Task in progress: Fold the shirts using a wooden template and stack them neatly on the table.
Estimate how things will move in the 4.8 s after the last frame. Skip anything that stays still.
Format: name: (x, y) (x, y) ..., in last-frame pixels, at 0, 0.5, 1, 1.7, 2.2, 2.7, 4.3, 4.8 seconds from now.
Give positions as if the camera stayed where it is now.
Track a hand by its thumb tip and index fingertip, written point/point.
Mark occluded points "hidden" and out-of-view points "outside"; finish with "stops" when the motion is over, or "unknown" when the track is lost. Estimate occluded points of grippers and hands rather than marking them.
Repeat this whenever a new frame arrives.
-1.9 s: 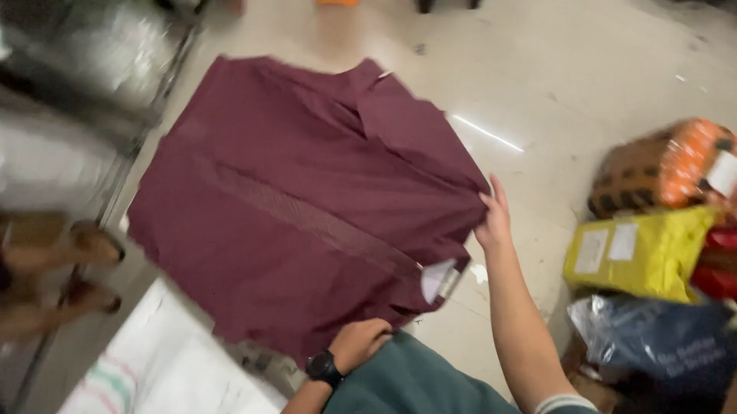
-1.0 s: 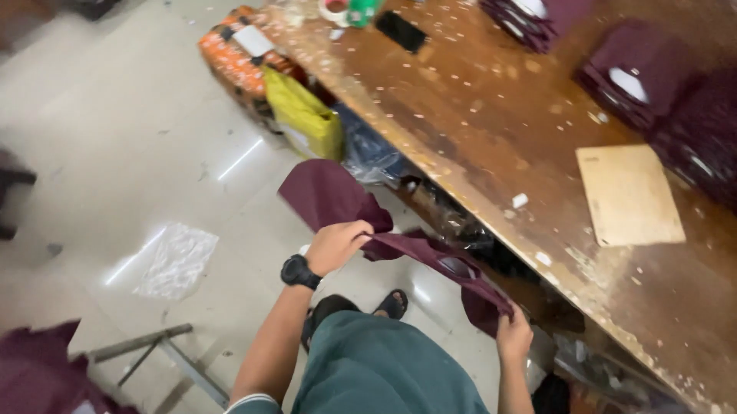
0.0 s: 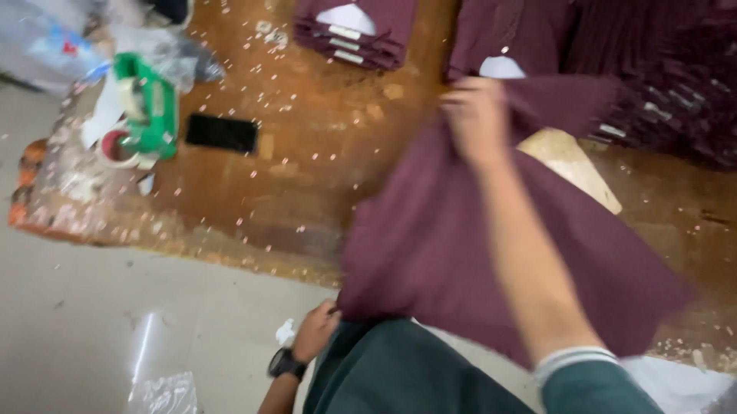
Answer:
maroon shirt: (484, 236) (408, 210) (427, 198) (424, 199) (424, 199) (424, 199) (438, 203) (430, 219)
wooden template board: (572, 167) (572, 167) (572, 167) (589, 203) (578, 194) (558, 179) (304, 170) (304, 170)
left hand: (337, 311)/(338, 310) (340, 177)/(333, 157) (384, 180)/(373, 160) (360, 245)/(347, 228) (323, 240)/(306, 220) (286, 219)/(272, 198) (277, 274)/(270, 255) (249, 336)/(252, 333)
right hand: (450, 107)/(447, 101) (489, 223)/(508, 208) (512, 238)/(525, 219) (585, 213)/(597, 214) unknown

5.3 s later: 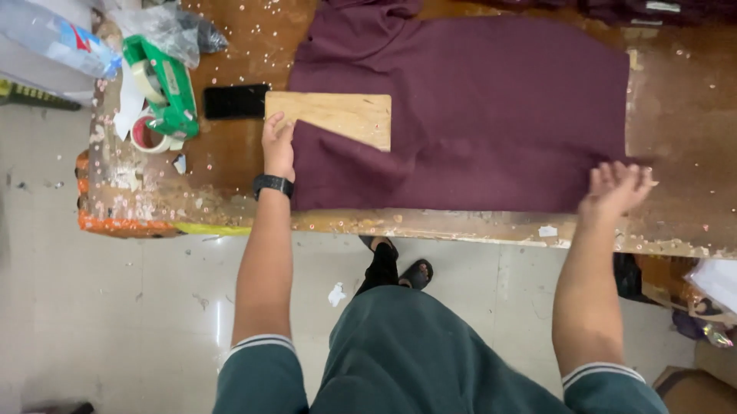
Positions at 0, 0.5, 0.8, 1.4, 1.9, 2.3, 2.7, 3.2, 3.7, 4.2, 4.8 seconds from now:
maroon shirt: (461, 121) (459, 106) (461, 110) (465, 93) (457, 92) (450, 136) (440, 147) (439, 147) (450, 152) (450, 152) (446, 159)
left hand: (291, 125)/(279, 116) (390, 177)/(393, 154) (397, 165)/(399, 144) (320, 37)/(300, 26) (327, 31)/(316, 36) (322, 144)/(306, 138) (315, 133)/(304, 121) (327, 161)/(315, 148) (416, 168)/(415, 151) (565, 197)/(565, 168) (609, 226)/(612, 192)
right hand: (630, 172)/(643, 178) (467, 190)/(481, 168) (555, 171)/(571, 161) (570, 19)/outside (565, 43)/(566, 30) (583, 163)/(594, 155) (444, 127)/(452, 114) (408, 159)/(406, 148) (509, 147)/(514, 129) (604, 125)/(616, 107) (621, 116)/(621, 116)

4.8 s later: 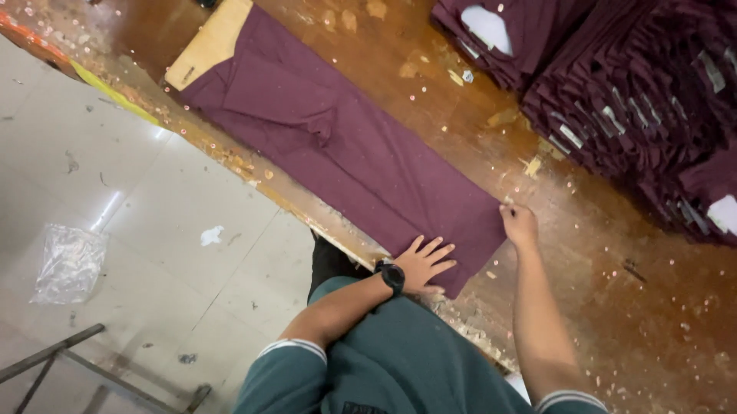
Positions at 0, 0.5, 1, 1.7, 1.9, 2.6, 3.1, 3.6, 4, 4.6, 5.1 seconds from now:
maroon shirt: (351, 155) (353, 160) (354, 158) (321, 138) (323, 136) (307, 125) (258, 99) (264, 97) (257, 45) (288, 110) (291, 113)
wooden template board: (211, 44) (211, 44) (211, 44) (211, 44) (211, 44) (211, 44) (211, 44) (219, 49) (273, 89) (321, 176) (325, 180)
left hand: (435, 286)/(453, 258) (408, 243)/(408, 215) (440, 287)/(465, 272) (352, 206)/(351, 204) (344, 207)/(346, 210) (351, 214)/(354, 201) (187, 96)/(206, 104) (172, 82)/(174, 95) (164, 113)/(157, 112) (241, 170)/(239, 168) (251, 168)/(246, 166)
right hand: (502, 205)/(504, 207) (507, 216)/(511, 216) (500, 217)/(510, 214) (408, 176)/(405, 151) (431, 213)/(417, 195) (388, 172)/(383, 166) (187, 33)/(190, 31) (270, 41)/(287, 32) (296, 31)/(295, 13) (352, 126)/(354, 116) (349, 126)/(355, 122)

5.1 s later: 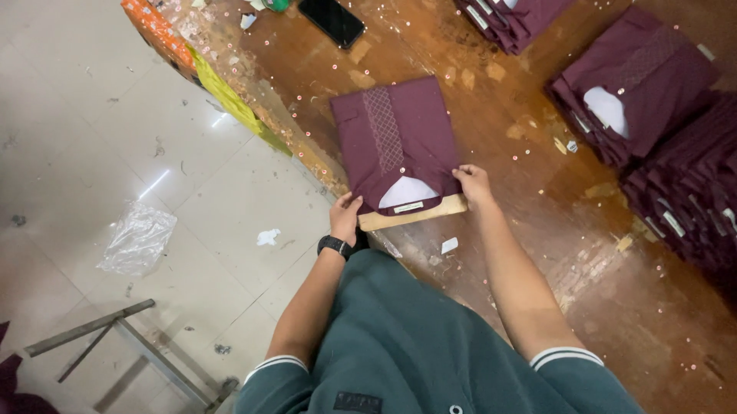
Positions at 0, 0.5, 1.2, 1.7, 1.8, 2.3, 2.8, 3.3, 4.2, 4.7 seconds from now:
maroon shirt: (395, 147) (401, 145) (403, 142) (396, 131) (393, 127) (390, 134) (394, 145) (436, 223) (551, 357) (585, 360)
wooden template board: (415, 214) (415, 215) (425, 214) (497, 293) (518, 264) (549, 212) stops
left hand: (362, 196)/(354, 192) (363, 204)/(355, 200) (349, 157)/(348, 161) (346, 141)/(342, 146) (342, 135)/(337, 140) (337, 135)/(333, 135) (345, 142)/(343, 146) (410, 193)/(414, 184) (524, 322)/(525, 306) (557, 324)/(557, 310)
right hand: (451, 170)/(456, 167) (461, 178)/(470, 169) (428, 219)/(427, 222) (501, 339)/(501, 347) (506, 314)/(512, 313) (450, 143)/(465, 140) (437, 175)/(443, 173) (439, 265)/(473, 252) (561, 403)/(569, 387) (583, 409)/(592, 393)

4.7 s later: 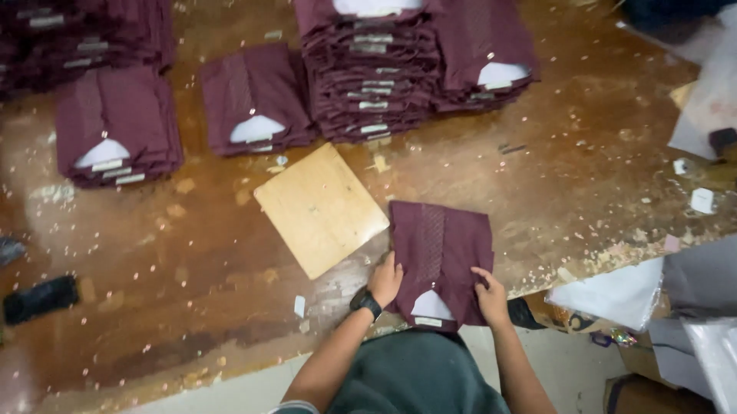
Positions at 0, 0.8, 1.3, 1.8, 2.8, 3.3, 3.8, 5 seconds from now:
maroon shirt: (441, 262) (533, 169) outside (488, 15) hidden hidden hidden hidden
left hand: (400, 268)/(395, 257) (498, 160)/(491, 147) (494, 46)/(473, 25) (450, 197)/(440, 182) outside/(387, 408) outside outside outside
right hand: (480, 288)/(472, 271) (574, 164)/(562, 149) (530, 29)/(532, 11) (492, 120)/(494, 108) outside outside outside outside

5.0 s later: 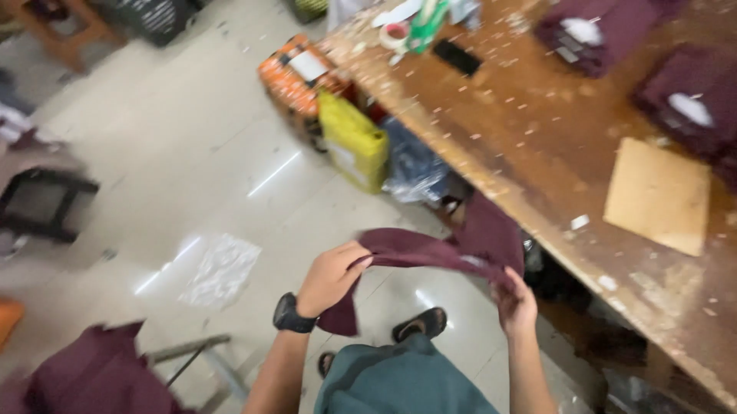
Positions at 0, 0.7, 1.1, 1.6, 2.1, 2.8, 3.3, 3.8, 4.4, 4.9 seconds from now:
wooden template board: (658, 197) (658, 197) (658, 197) (658, 197) hidden hidden (725, 292) outside (494, 126) (497, 128)
maroon shirt: (432, 253) (573, 300) (732, 186) (597, 134) (605, 157) (595, 168) stops
left hand: (373, 259)/(374, 261) (581, 224)/(579, 230) (539, 174)/(533, 180) (494, 108)/(497, 97) (569, 112)/(571, 98) (628, 194)/(634, 183) (637, 193)/(642, 181) (501, 132)/(501, 116) (466, 103)/(454, 89) (477, 110)/(464, 96)
right hand: (515, 286)/(506, 269) outside/(656, 409) outside (581, 113)/(595, 98) (671, 188)/(689, 185) (710, 252)/(713, 257) outside outside (554, 107)/(553, 108) (649, 270)/(661, 278)

